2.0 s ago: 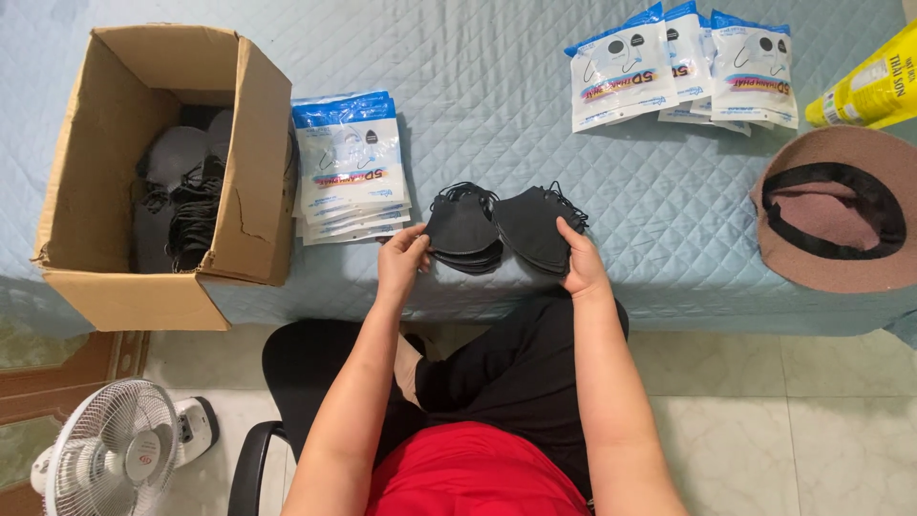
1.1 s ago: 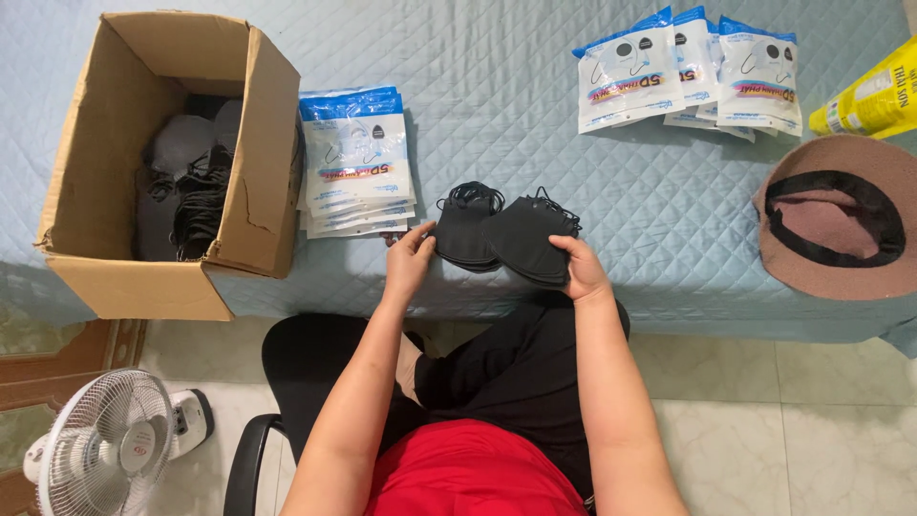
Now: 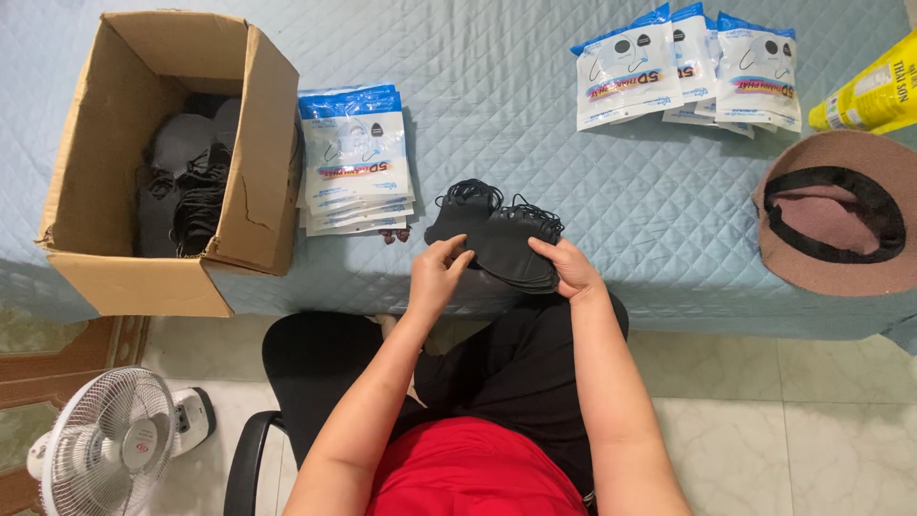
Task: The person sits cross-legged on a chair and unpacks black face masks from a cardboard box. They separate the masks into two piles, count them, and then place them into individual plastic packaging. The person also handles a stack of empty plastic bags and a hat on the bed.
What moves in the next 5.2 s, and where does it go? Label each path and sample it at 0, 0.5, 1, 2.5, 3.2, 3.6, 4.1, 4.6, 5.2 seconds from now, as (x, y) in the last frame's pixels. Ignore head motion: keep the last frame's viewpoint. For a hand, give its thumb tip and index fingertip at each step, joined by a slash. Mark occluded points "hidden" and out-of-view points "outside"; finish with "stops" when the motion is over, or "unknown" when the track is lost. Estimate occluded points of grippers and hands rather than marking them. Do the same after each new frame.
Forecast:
stack of black face masks: (517, 251) (536, 247) (551, 222) (519, 245) (546, 225) (538, 229) (519, 244) (517, 248) (540, 242)
black face mask: hidden (498, 235) (468, 224) (462, 220) hidden hidden hidden hidden hidden
black face mask: hidden hidden hidden hidden (474, 209) (468, 229) (463, 224) (463, 224) hidden
left hand: (469, 254)/(464, 238) (460, 242)/(457, 235) (432, 236)/(430, 223) (484, 256)/(469, 241) (435, 223)/(435, 208) (434, 235)/(438, 220) (448, 236)/(446, 221) (473, 249)/(468, 246) (446, 234)/(445, 224)
right hand: (532, 245)/(523, 230) (540, 231)/(532, 220) (577, 208)/(554, 205) (528, 245)/(523, 227) (552, 223)/(549, 211) (555, 228)/(548, 216) (534, 243)/(528, 225) (527, 245)/(521, 227) (539, 228)/(533, 217)

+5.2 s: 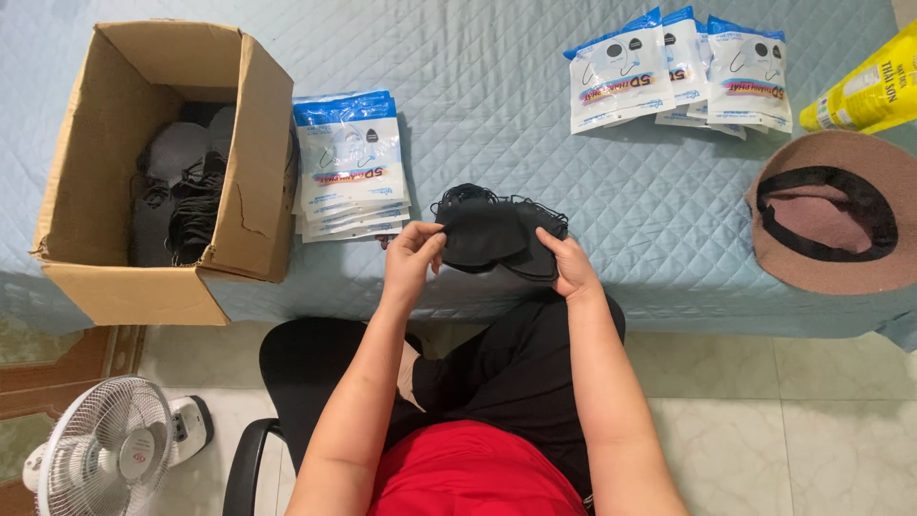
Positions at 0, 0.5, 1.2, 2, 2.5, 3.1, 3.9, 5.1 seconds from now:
stack of black face masks: (536, 245) (538, 230) (521, 232) (535, 236) (512, 255) (512, 258) (514, 260) (540, 237)
black face mask: (481, 234) (460, 232) (456, 234) (456, 234) (456, 234) (456, 234) (456, 234) hidden
left hand: (442, 238)/(440, 229) (427, 246)/(428, 231) (461, 277)/(445, 207) (467, 276)/(453, 214) (489, 254)/(484, 227) (483, 254)/(471, 232) (478, 259)/(470, 240) (431, 243)/(431, 234)
right hand: (534, 232)/(529, 220) (555, 220)/(546, 215) (535, 224)/(527, 220) (549, 225)/(545, 223) (528, 245)/(519, 237) (534, 245)/(506, 250) (530, 249)/(509, 246) (553, 238)/(539, 230)

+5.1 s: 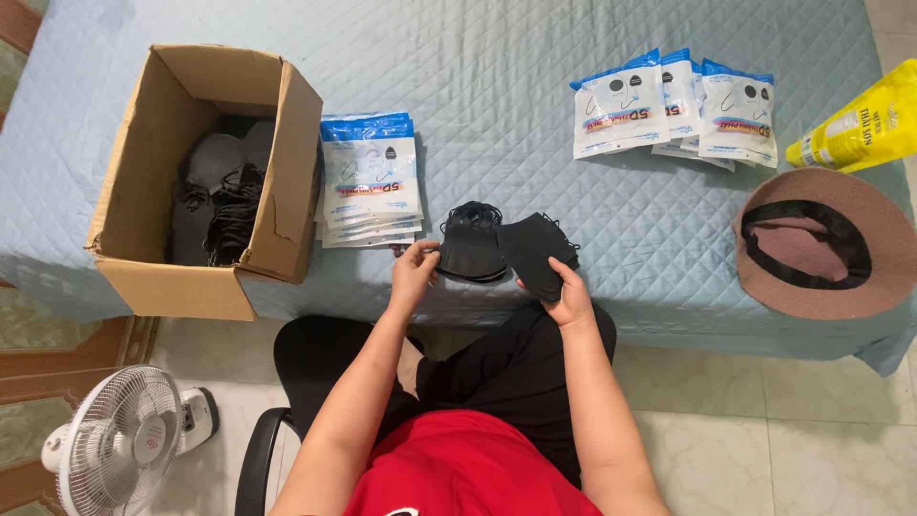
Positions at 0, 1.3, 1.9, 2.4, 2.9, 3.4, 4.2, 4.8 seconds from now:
stack of black face masks: (537, 254) (512, 271) (523, 272) (545, 250) (527, 259) (513, 269) stops
black face mask: hidden hidden (498, 266) (472, 233) (465, 249) (462, 240) stops
left hand: (436, 255)/(436, 246) (477, 270)/(469, 253) (466, 267)/(464, 252) (438, 241)/(437, 233) (439, 253)/(439, 242) (463, 256)/(463, 239) (473, 270)/(474, 252) (473, 269)/(472, 266)
right hand: (550, 256)/(537, 247) (517, 275)/(512, 259) (521, 271)/(515, 259) (560, 248)/(548, 243) (549, 257)/(530, 257) (532, 263)/(514, 267) stops

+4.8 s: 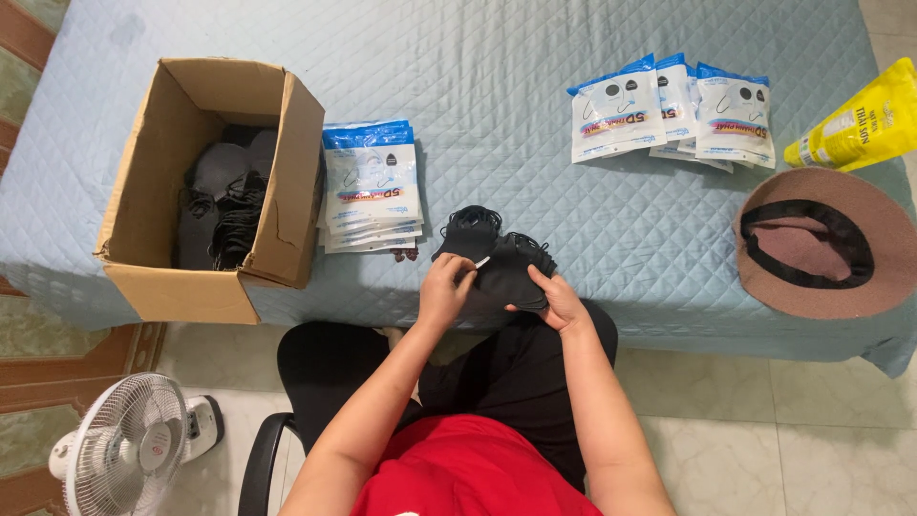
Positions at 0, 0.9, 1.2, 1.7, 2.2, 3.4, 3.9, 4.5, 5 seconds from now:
stack of black face masks: (516, 275) (547, 249) (530, 255) (509, 277) (510, 275) (533, 259) (511, 274) (512, 275) (523, 278)
left hand: (474, 272)/(473, 270) (434, 255)/(433, 245) (435, 258)/(438, 247) (471, 267)/(472, 253) (471, 274)/(468, 265) (435, 261)/(436, 249) (468, 265)/(466, 247) (477, 274)/(479, 263) (469, 271)/(470, 265)
right hand: (528, 268)/(517, 265) (556, 253)/(556, 249) (541, 258)/(537, 250) (520, 277)/(513, 265) (520, 275)/(514, 264) (544, 259)/(537, 257) (523, 272)/(515, 264) (519, 274)/(513, 266) (526, 269)/(519, 262)

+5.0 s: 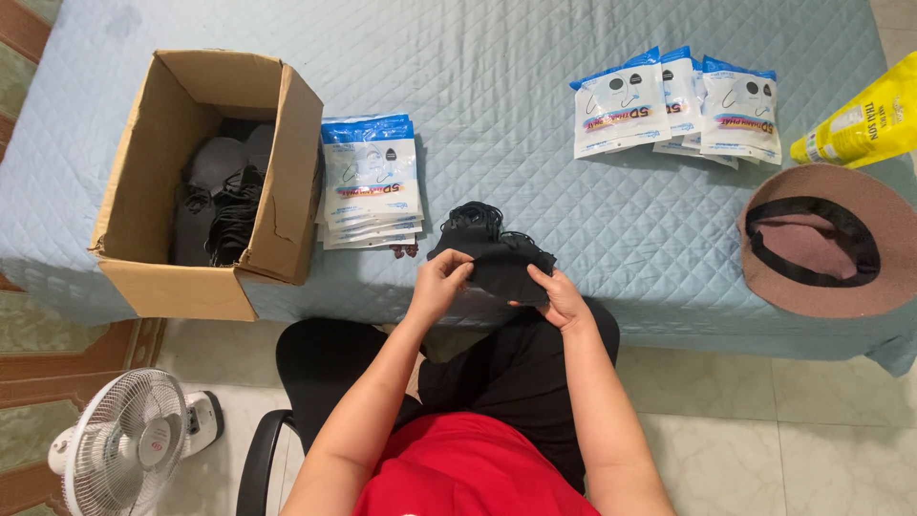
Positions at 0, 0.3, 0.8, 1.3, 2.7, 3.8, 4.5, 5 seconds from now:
stack of black face masks: (524, 275) (537, 256) (534, 256) (512, 273) (540, 250) (508, 269) stops
black face mask: (500, 269) (473, 233) (467, 252) (456, 246) hidden hidden hidden hidden
left hand: (470, 267)/(471, 262) (437, 243)/(437, 237) (433, 258)/(435, 245) (480, 270)/(478, 254) (434, 252)/(435, 240) (461, 258)/(454, 240) (475, 268)/(475, 257) (466, 265)/(465, 263)
right hand: (527, 266)/(520, 258) (541, 256)/(537, 248) (545, 253)/(538, 255) (521, 271)/(515, 262) (548, 256)/(550, 246) (522, 272)/(517, 260) (519, 276)/(514, 262) (526, 269)/(520, 260)

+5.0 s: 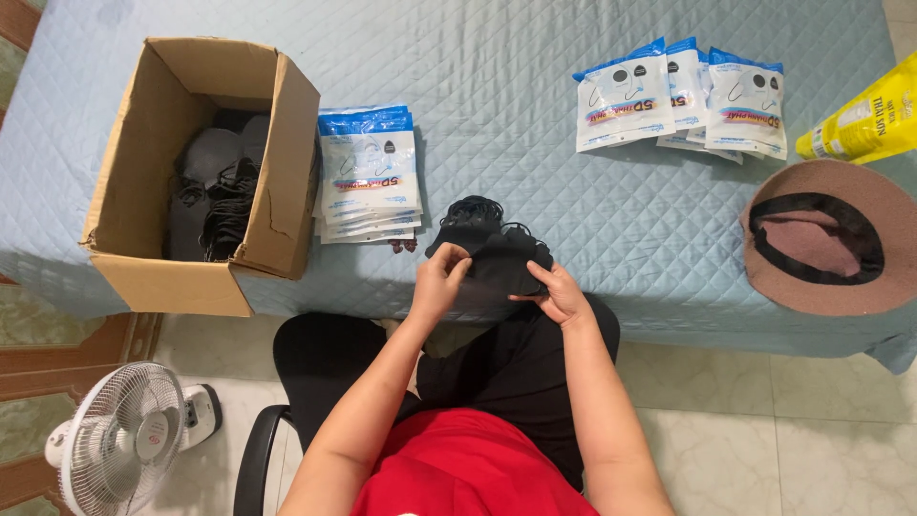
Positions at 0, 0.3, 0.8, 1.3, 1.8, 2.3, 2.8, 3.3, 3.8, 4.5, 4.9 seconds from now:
stack of black face masks: (513, 264) (538, 253) (535, 249) (521, 257) (513, 264) (514, 266) (510, 267) (529, 267) (545, 249) (509, 267) (509, 268)
black face mask: hidden (487, 238) (470, 248) (459, 243) (459, 243) (459, 243) (459, 243) hidden hidden hidden hidden
black face mask: hidden hidden hidden hidden hidden hidden hidden (493, 251) (465, 246) (451, 238) (451, 238)
left hand: (467, 261)/(466, 258) (449, 243)/(446, 238) (437, 251)/(439, 239) (442, 248)/(442, 236) (476, 264)/(474, 244) (479, 266)/(479, 253) (469, 262)/(467, 258) (454, 243)/(459, 234) (428, 245)/(430, 237) (478, 254)/(480, 240) (484, 261)/(483, 247)
right hand: (528, 264)/(522, 255) (540, 254)/(538, 246) (550, 248)/(548, 245) (536, 256)/(530, 250) (527, 260)/(520, 254) (525, 262)/(518, 259) (524, 263)/(515, 261) (527, 263)/(520, 252) (548, 249)/(545, 245) (520, 268)/(516, 262) (514, 269)/(511, 260)

